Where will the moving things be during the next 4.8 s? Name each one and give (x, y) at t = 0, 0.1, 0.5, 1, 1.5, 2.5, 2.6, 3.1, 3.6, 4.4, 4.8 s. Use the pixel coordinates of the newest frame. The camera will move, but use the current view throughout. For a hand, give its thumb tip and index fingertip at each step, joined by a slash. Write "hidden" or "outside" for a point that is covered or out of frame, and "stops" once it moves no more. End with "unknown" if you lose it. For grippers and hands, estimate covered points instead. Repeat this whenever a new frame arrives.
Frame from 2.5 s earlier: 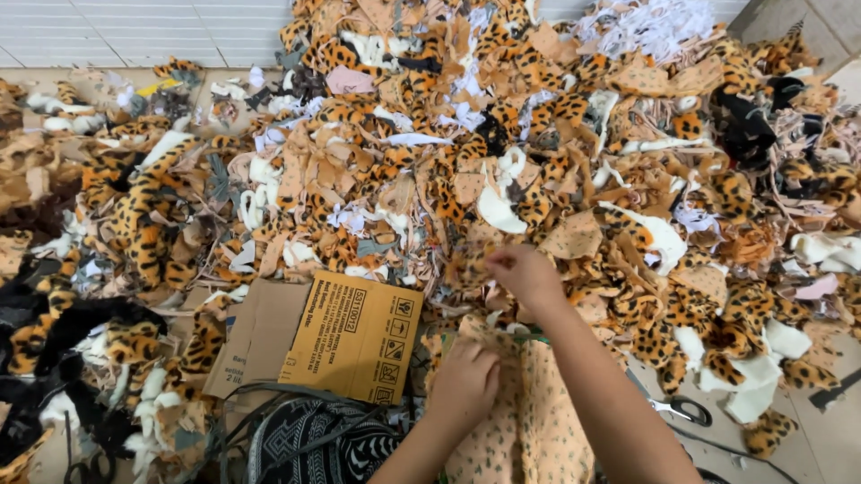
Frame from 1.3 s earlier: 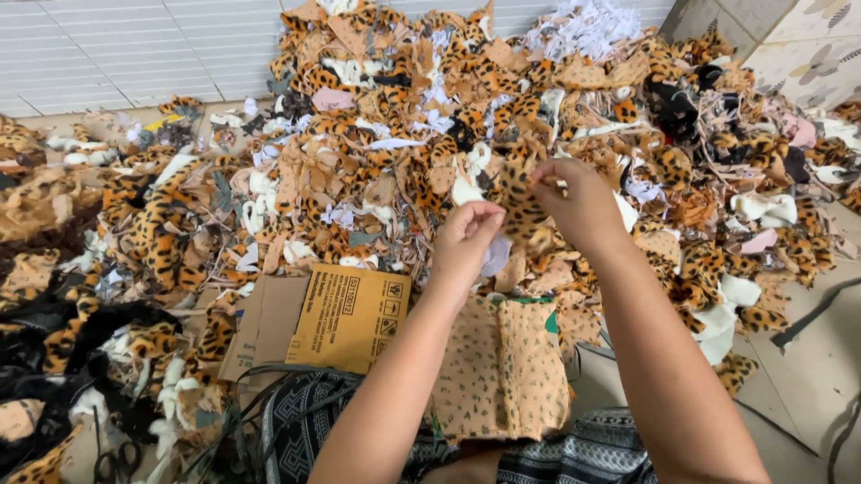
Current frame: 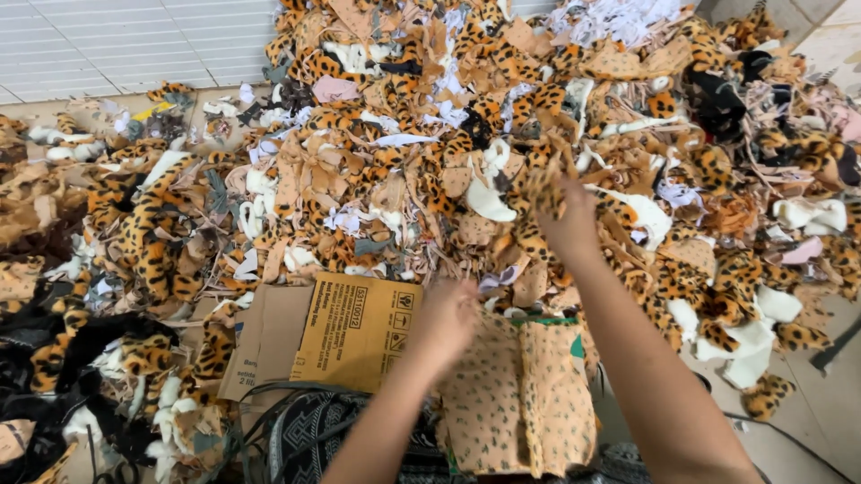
rounded leopard-print fur scrap: (541, 199) (539, 225) (539, 225) (539, 225) (539, 225) hidden hidden hidden hidden hidden hidden
long narrow leopard-print strip: hidden hidden hidden hidden (521, 154) (610, 94) (612, 99) (631, 170) (674, 141) (737, 56) (668, 84)
curved white fur scrap: (488, 200) (488, 200) (488, 200) (488, 200) (481, 218) (587, 266) (584, 274) hidden hidden hidden (525, 198)
left hand: (483, 313)/(467, 291) (506, 368)/(518, 367) (522, 434)/(530, 405) (524, 408)/(519, 397) (525, 411)/(530, 386) (531, 204)/(494, 148) (540, 182)/(547, 178) (698, 117)/(678, 139) (755, 108)/(726, 155) (570, 178)/(562, 178) (596, 219)/(618, 200)
right hand: (536, 216)/(557, 184) (501, 237)/(500, 215) (435, 240)/(425, 207) (482, 267)/(461, 257) (562, 157)/(557, 146) (684, 98)/(665, 85) (671, 108)/(661, 91) (537, 200)/(564, 125) (600, 204)/(616, 147) (775, 104)/outside (744, 36)/outside

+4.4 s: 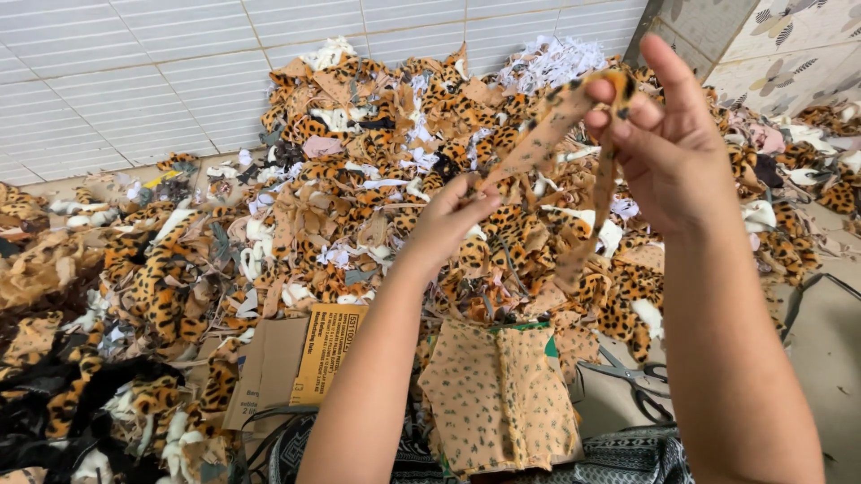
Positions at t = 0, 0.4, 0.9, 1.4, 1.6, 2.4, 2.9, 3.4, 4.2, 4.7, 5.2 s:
long narrow leopard-print strip: (592, 101) (547, 129) (546, 145) (520, 245) (562, 224) (546, 229) (563, 214) (558, 214) (560, 250) (471, 327) (465, 365)
left hand: (498, 202)/(495, 202) (526, 232)/(545, 216) (530, 252)/(547, 244) (492, 216)/(517, 201) (508, 228)/(537, 207) (502, 217)/(506, 220) (520, 185)/(519, 176) (555, 228)/(553, 187) (547, 216)/(576, 200) (414, 337)/(420, 327) (407, 372)/(411, 371)
right hand: (618, 132)/(644, 34) (571, 90)/(595, 18) (580, 87)/(604, 19) (595, 253)/(609, 222) (520, 253)/(539, 179) (556, 219)/(537, 202) (566, 210)/(565, 205) (537, 220)/(552, 211) (490, 304)/(492, 252) (546, 321)/(537, 314) (533, 347)/(536, 334)

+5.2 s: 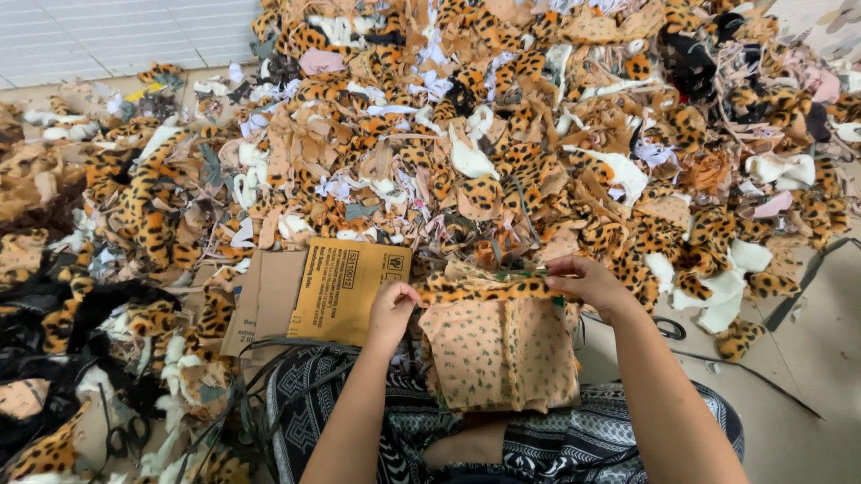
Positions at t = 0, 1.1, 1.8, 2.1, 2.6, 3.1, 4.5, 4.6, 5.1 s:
long narrow leopard-print strip: (487, 289) (484, 283) (528, 330) stops
large triangular leopard-print piece: hidden hidden hidden (421, 182) (433, 136) (580, 210) (564, 272) (564, 278) (566, 261)
left hand: (412, 299)/(417, 299) (430, 290)/(426, 263) (466, 306)/(453, 274) (431, 311)/(431, 291) (436, 276)/(449, 269) (578, 210)/(569, 188) (561, 251)/(582, 224) (559, 253)/(584, 229) (584, 244)/(591, 243)
right hand: (544, 282)/(548, 270) (534, 276)/(534, 264) (469, 262)/(474, 235) (461, 237)/(450, 230) (469, 130)/(461, 127) (621, 112)/(612, 54) (598, 262)/(573, 204) (575, 264)/(557, 231) (573, 242)/(576, 232)

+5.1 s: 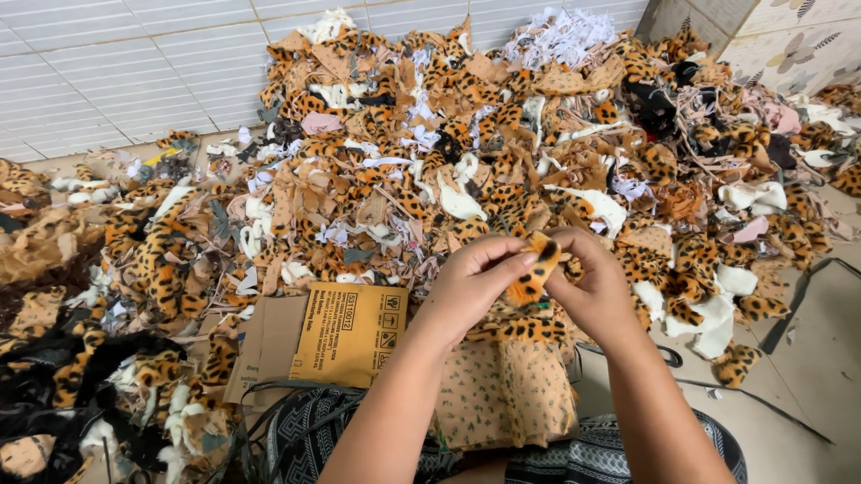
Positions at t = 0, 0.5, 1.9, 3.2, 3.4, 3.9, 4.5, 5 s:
large triangular leopard-print piece: (529, 276) (544, 275) (572, 264) (491, 332) (483, 329) (465, 329) (432, 383) (432, 383)
left hand: (535, 256)/(543, 257) (531, 261)/(541, 263) (537, 263)/(530, 243) (418, 344)/(418, 343) (455, 352)/(452, 331) (479, 379)/(472, 339) (430, 323)/(425, 313) (412, 303)/(427, 299)
right hand: (538, 261)/(539, 252) (536, 305)/(534, 266) (514, 307)/(514, 291) (543, 336)/(541, 318) (527, 335)/(522, 317) (486, 377)/(502, 336) (434, 303)/(433, 283) (461, 217)/(455, 206)

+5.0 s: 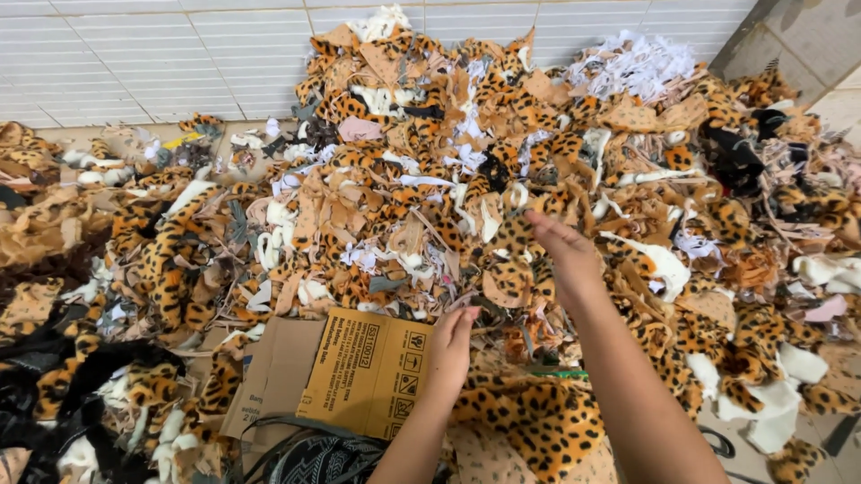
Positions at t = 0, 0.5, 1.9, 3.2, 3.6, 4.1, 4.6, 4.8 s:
small leopard-print scrap: (514, 235) (566, 325) (498, 339) hidden hidden hidden hidden hidden
small leopard-print scrap: hidden hidden hidden hidden hidden (520, 271) (535, 272) (559, 243)
tangle of white fabric shreds: hidden hidden hidden (501, 263) (488, 274) (485, 290) (483, 296) (457, 288)
left hand: (469, 311)/(481, 308) (546, 341)/(534, 316) (494, 357)/(488, 334) (483, 277)/(472, 241) (477, 250)/(475, 240) (456, 258)/(460, 241) (464, 291)/(471, 278) (515, 290)/(517, 284)
right hand: (536, 229)/(529, 215) (595, 327)/(595, 304) (509, 346)/(501, 325) (526, 283)/(512, 257) (579, 233)/(575, 227) (547, 263)/(531, 249) (542, 277)/(557, 274) (560, 252)/(578, 257)

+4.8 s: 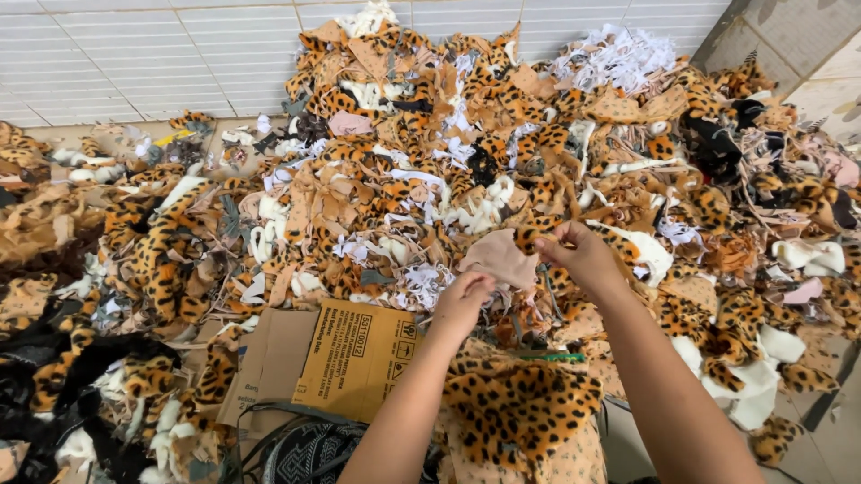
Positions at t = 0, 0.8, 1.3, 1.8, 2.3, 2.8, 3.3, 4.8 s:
small leopard-print scrap: (535, 235) (535, 419) (520, 428) hidden hidden hidden hidden hidden
pale pink fabric piece: (498, 259) (506, 285) stops
tan-backed fabric strip: hidden hidden hidden hidden (436, 276) (489, 240) (542, 300) (470, 376)
left hand: (490, 283)/(494, 278) (514, 422)/(513, 411) (510, 410)/(505, 402) (474, 358)/(469, 342) (437, 337)/(435, 318) (448, 281)/(446, 257) (521, 317)/(526, 298) (454, 372)/(450, 346)
right hand: (536, 244)/(555, 249) (554, 420)/(553, 402) (540, 433)/(530, 419) (495, 337)/(486, 323) (450, 305)/(438, 292) (511, 249)/(487, 227) (537, 309)/(541, 295) (487, 390)/(482, 370)

